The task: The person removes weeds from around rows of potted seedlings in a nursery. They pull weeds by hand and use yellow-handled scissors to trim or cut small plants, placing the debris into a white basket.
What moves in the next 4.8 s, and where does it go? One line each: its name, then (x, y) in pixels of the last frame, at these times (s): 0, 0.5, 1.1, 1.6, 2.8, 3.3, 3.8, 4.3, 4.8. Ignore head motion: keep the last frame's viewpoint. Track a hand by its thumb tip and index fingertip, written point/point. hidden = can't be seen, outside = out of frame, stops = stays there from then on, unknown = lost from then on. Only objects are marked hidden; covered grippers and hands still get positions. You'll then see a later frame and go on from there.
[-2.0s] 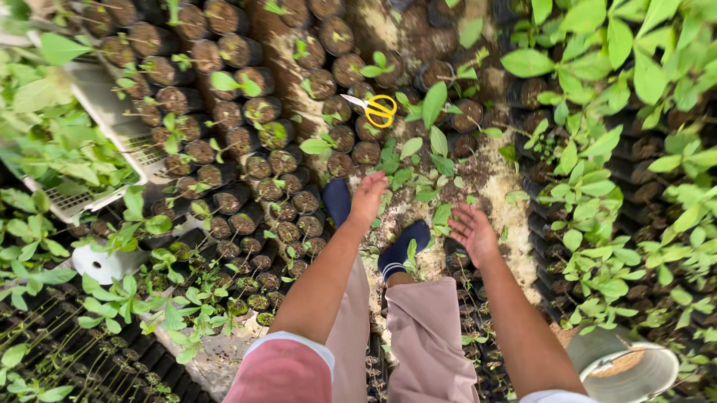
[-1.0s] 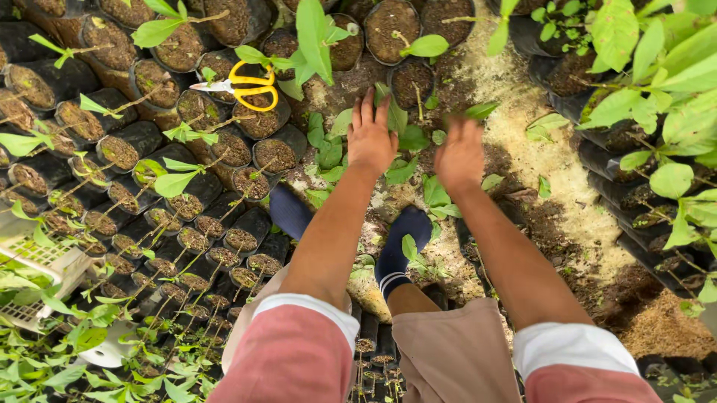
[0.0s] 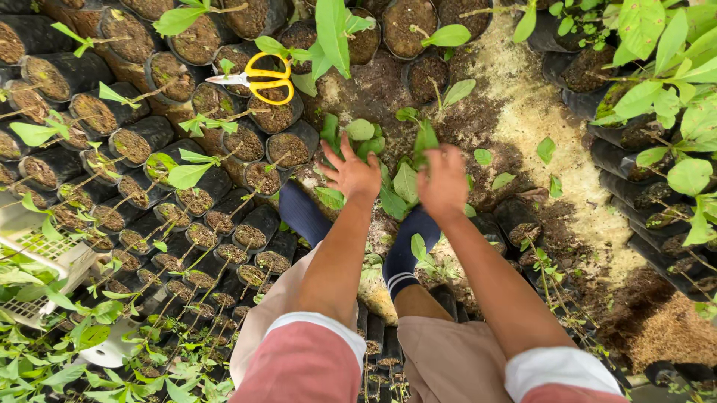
bunch of green leaves: (387, 166) (403, 149) (347, 147) (354, 148) (349, 146) (349, 140) (372, 155) (367, 175) (350, 230)
left hand: (372, 150)/(341, 123) (393, 152)/(355, 148) (315, 174)/(317, 154) (300, 205)/(299, 198) (363, 184)/(339, 165) (358, 185)/(338, 157) (370, 163)/(339, 143) (365, 167)/(357, 164) (346, 223)/(387, 216)
right hand: (424, 168)/(427, 153) (422, 154)/(446, 140) (356, 150)/(347, 137) (348, 256)/(342, 249) (318, 149)/(305, 134) (308, 117)/(291, 96) (371, 176)/(368, 125) (369, 186)/(355, 169) (350, 291)/(340, 259)

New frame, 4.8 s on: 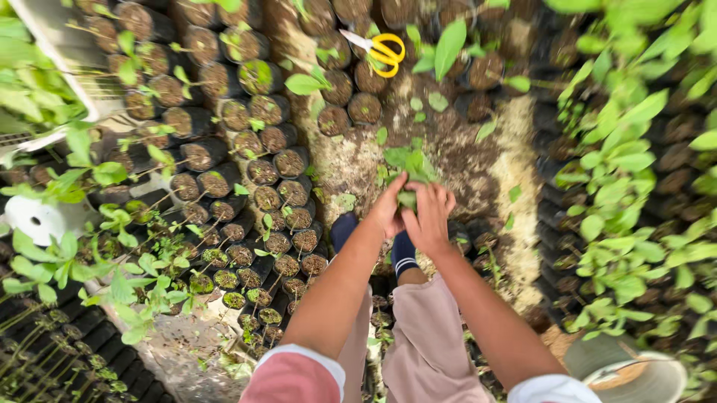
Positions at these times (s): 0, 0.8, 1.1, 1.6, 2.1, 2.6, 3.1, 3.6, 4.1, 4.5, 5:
bunch of green leaves: (411, 171) (243, 185) (139, 186) hidden hidden hidden hidden hidden hidden hidden hidden
left hand: (406, 168)/(427, 178) (238, 179)/(280, 168) (86, 188)/(121, 160) unknown
right hand: (403, 207)/(407, 183) (225, 210)/(224, 168) (63, 153)/(91, 133) (150, 136)/(176, 147) (284, 143)/(283, 154) (347, 166)/(336, 170) (463, 236)/(447, 209) unknown

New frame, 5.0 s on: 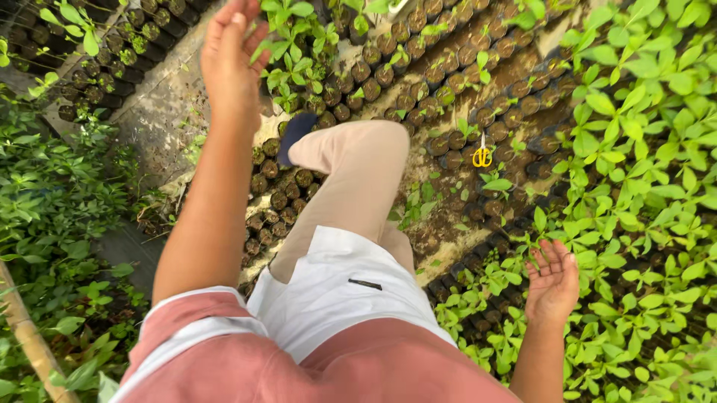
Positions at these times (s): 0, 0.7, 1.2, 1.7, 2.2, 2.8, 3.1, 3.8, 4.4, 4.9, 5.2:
left hand: (237, 21)/(242, 7) (361, 17)/(369, 8) (364, 46)/(374, 50) (313, 75)/(322, 83) (378, 172)/(379, 174) (391, 198)/(400, 195) (380, 190)/(393, 191) (453, 205)/(460, 205) (461, 210)/(472, 206) (423, 218)/(426, 216) (425, 202)/(432, 200)
right hand: (574, 257)/(556, 242) (551, 242)/(537, 229) (450, 252)/(447, 243) (332, 226)/(333, 218) (360, 231)/(362, 228) (366, 223)/(380, 229) (361, 223)/(368, 225) (448, 221)/(452, 225) (464, 223)/(472, 223) (436, 267)/(434, 281) (435, 251)/(442, 262)

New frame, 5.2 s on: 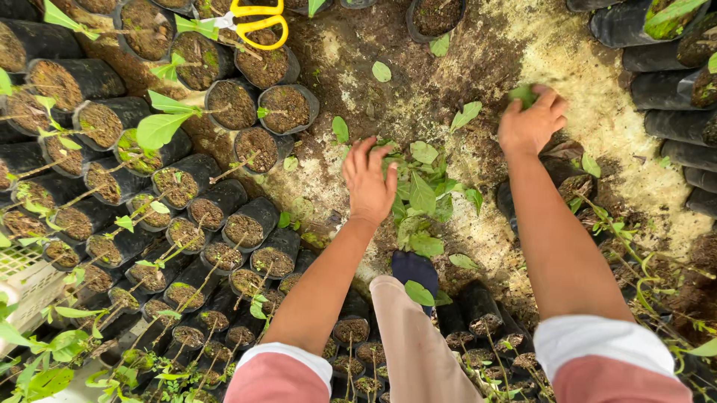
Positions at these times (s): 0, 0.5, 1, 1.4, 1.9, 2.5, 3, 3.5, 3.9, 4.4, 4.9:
bunch of green leaves: (421, 190) (410, 189) (388, 199) (405, 200) (400, 196) (398, 208) (402, 204) (383, 207) (393, 220) (426, 193) (433, 149)
left hand: (397, 159)/(390, 140) (375, 152)/(337, 136) (315, 155)/(290, 147) (335, 170)/(316, 155) (373, 201)/(355, 190) (375, 195)/(349, 173) (387, 203)/(346, 187) (348, 193)/(321, 181) (383, 215)/(380, 199) (381, 118)/(373, 96) (395, 90)/(388, 54)
right hand: (524, 99)/(562, 78) (511, 98)/(548, 76) (340, 118)/(334, 91) (379, 198)/(376, 182) (399, 203)/(413, 186) (425, 284)/(431, 277) (448, 204)/(455, 198) (376, 236)/(373, 178) (417, 228)/(402, 213) (421, 210)/(433, 197) (444, 157)/(446, 130)

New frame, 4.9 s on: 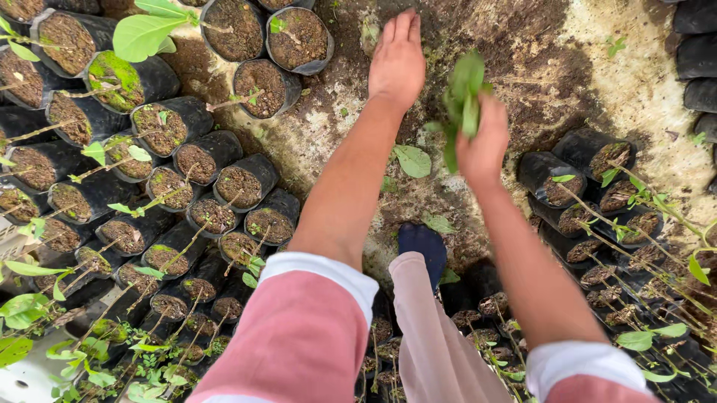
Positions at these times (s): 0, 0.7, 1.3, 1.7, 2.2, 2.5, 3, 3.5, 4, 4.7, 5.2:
bunch of green leaves: (464, 101) (458, 23) (452, 24) (450, 83) (382, 192) (200, 345) outside outside outside hidden hidden
left hand: (424, 29)/outside (373, 97)/(391, 81) (400, 137)/(400, 131) (379, 139)/(378, 121) (356, 169)/(378, 158) (193, 297)/(259, 275) outside outside outside outside (304, 347)/(316, 339)
right hand: (470, 115)/(478, 81) (466, 42)/(472, 10) (467, 25)/outside (456, 90)/(461, 60) (394, 181)/(397, 160) (246, 346)/(241, 316) outside outside outside outside (405, 312)/(387, 293)

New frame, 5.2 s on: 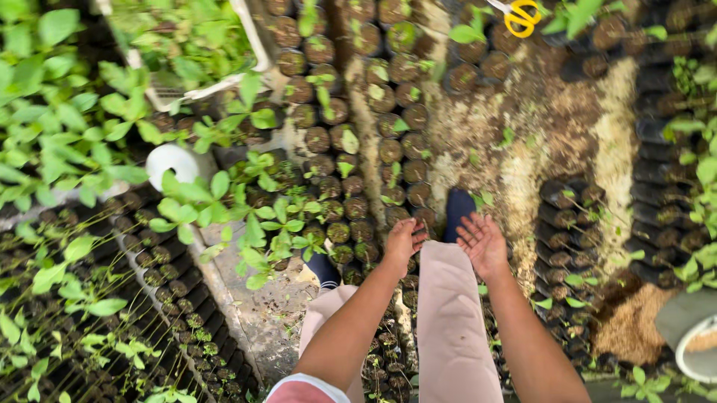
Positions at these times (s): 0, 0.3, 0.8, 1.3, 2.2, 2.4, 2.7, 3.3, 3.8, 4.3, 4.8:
small handful of leaf scraps: (474, 199) (474, 199) (474, 199) (486, 208) (472, 223) (488, 198) (518, 153) (471, 155) (469, 171) (424, 168) (329, 182)
left hand: (413, 221)/(417, 222) (444, 197)/(446, 198) (465, 174)/(460, 174) (459, 182)/(456, 178) (464, 174)/(472, 156) (466, 175)/(477, 166) (463, 168)/(466, 163) (494, 115)/(499, 111) (476, 137)/(478, 133) (420, 147)/(423, 155) (320, 157)/(334, 156)
right hand: (489, 215)/(469, 212) (506, 219)/(502, 214) (484, 220)/(489, 200) (484, 223)/(486, 221) (474, 223)/(473, 217) (489, 204)/(490, 197) (516, 155)/(519, 149) (479, 162)/(478, 146) (475, 177)/(473, 166) (423, 178)/(424, 159) (319, 199)/(309, 168)

